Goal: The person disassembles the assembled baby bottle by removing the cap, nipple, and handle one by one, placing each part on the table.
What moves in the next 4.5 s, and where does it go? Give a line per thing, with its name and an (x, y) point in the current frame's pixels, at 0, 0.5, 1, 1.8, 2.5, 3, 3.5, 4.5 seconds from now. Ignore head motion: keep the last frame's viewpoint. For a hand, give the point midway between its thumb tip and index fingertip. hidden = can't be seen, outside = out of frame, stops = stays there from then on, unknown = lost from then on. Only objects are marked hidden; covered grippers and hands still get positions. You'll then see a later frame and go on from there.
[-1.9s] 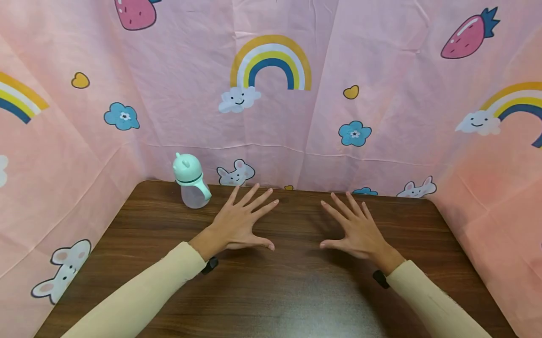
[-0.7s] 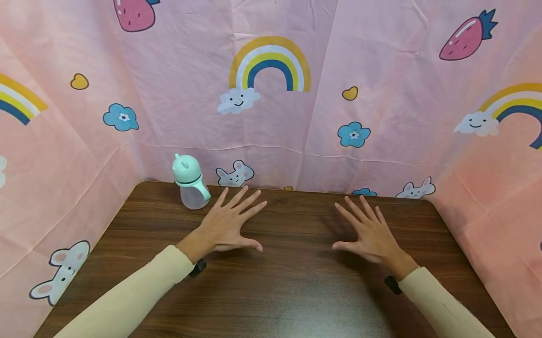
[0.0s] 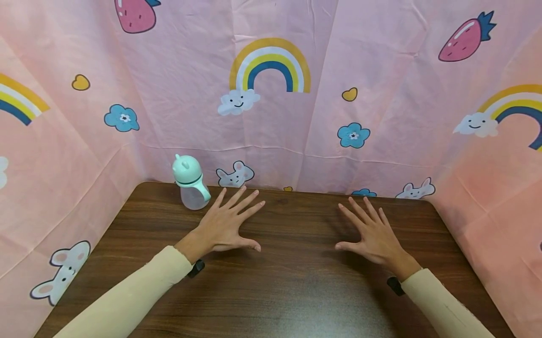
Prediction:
right hand: (328, 224) (328, 224) (326, 223) (315, 214) (290, 208) (263, 208) (240, 203) (219, 200)

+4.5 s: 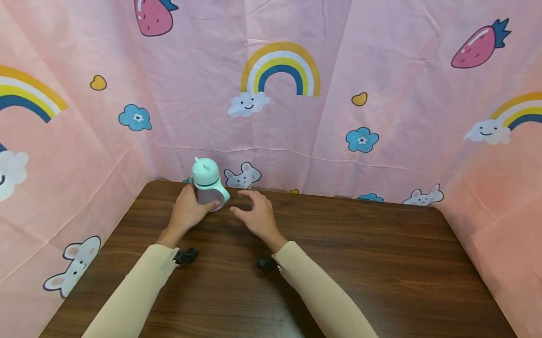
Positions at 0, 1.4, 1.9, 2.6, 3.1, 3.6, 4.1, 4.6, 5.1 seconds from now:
clear baby bottle with mint handles: (210, 195) (265, 206) (285, 210) (296, 212) stops
mint bottle cap with ears: (205, 172) (266, 183) (289, 185) (300, 188) stops
left hand: (199, 192) (249, 207) (268, 212) (271, 219) (273, 199) (289, 194) stops
right hand: (227, 200) (271, 198) (292, 200) (304, 200) (308, 192) (295, 185) (290, 184) stops

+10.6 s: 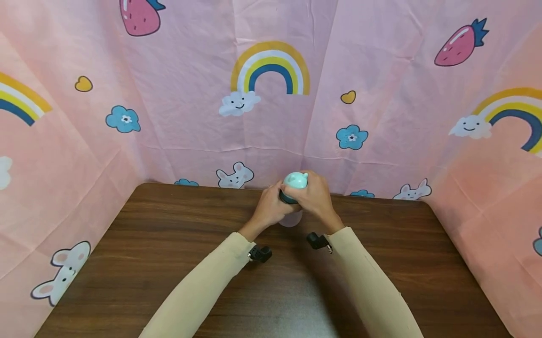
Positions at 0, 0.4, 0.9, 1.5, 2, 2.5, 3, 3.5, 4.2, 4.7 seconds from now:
left hand: (288, 196) (288, 194) (285, 193) (284, 195) (279, 199) (278, 201) (278, 202) (275, 202) (272, 207) (272, 208)
right hand: (280, 183) (278, 185) (286, 189) (287, 191) (287, 191) (287, 191) (287, 191) (287, 189) (291, 187) (293, 184)

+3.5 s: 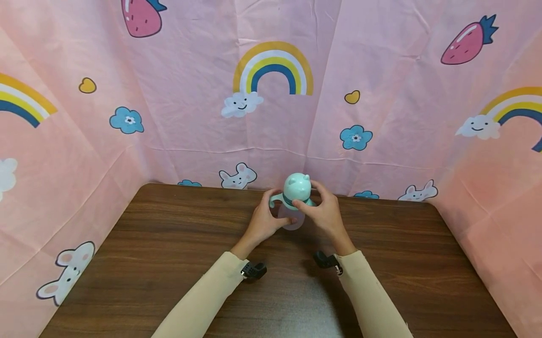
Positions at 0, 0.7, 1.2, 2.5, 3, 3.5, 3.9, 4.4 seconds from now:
mint bottle cap with ears: (297, 186) (301, 184) (303, 181) (326, 184) (335, 192) (335, 197) (340, 199) (342, 202)
right hand: (290, 190) (294, 189) (296, 185) (318, 189) (326, 197) (327, 201) (330, 203) (333, 206)

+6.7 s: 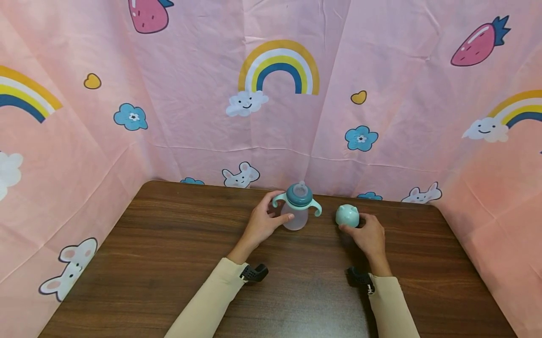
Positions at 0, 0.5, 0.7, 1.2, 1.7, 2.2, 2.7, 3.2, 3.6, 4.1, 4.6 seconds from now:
right hand: (342, 220) (341, 223) (341, 224) (341, 224) (340, 224) (340, 220) (339, 209) (322, 203) (309, 203) (295, 197) (291, 195)

